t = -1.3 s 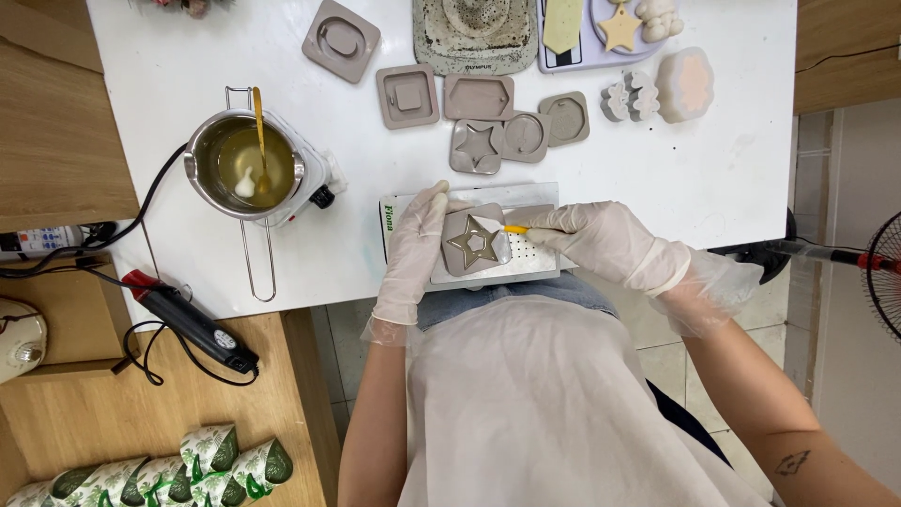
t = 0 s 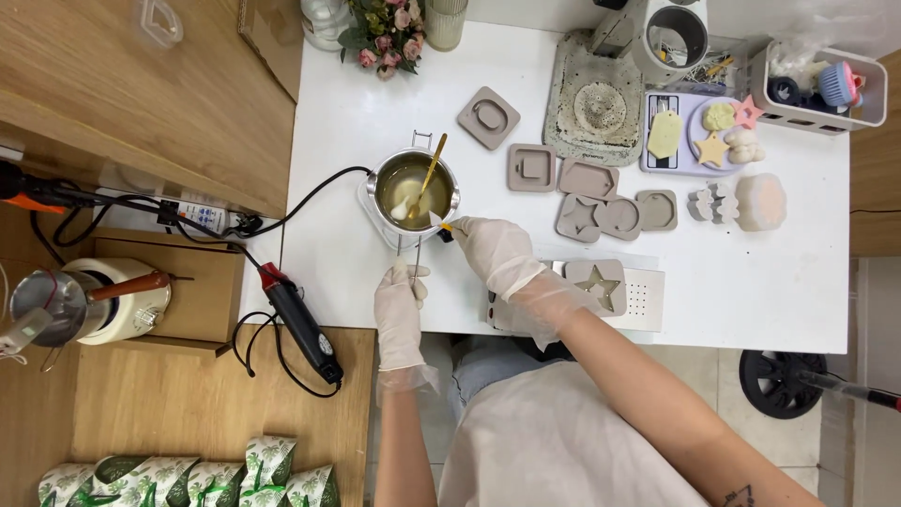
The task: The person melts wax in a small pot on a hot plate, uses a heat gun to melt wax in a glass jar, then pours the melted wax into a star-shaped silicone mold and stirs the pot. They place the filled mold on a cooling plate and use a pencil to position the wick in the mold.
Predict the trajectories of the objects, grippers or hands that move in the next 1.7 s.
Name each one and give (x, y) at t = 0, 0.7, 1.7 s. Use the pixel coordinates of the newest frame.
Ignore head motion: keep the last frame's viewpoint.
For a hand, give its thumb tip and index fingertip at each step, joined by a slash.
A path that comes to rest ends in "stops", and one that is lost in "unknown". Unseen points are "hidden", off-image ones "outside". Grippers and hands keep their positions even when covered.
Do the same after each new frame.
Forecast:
yellow-handled small spatula: (446, 225) (443, 201) (651, 237)
right hand: (456, 233)/(459, 229) (467, 225)/(459, 205) (672, 259)/(665, 241)

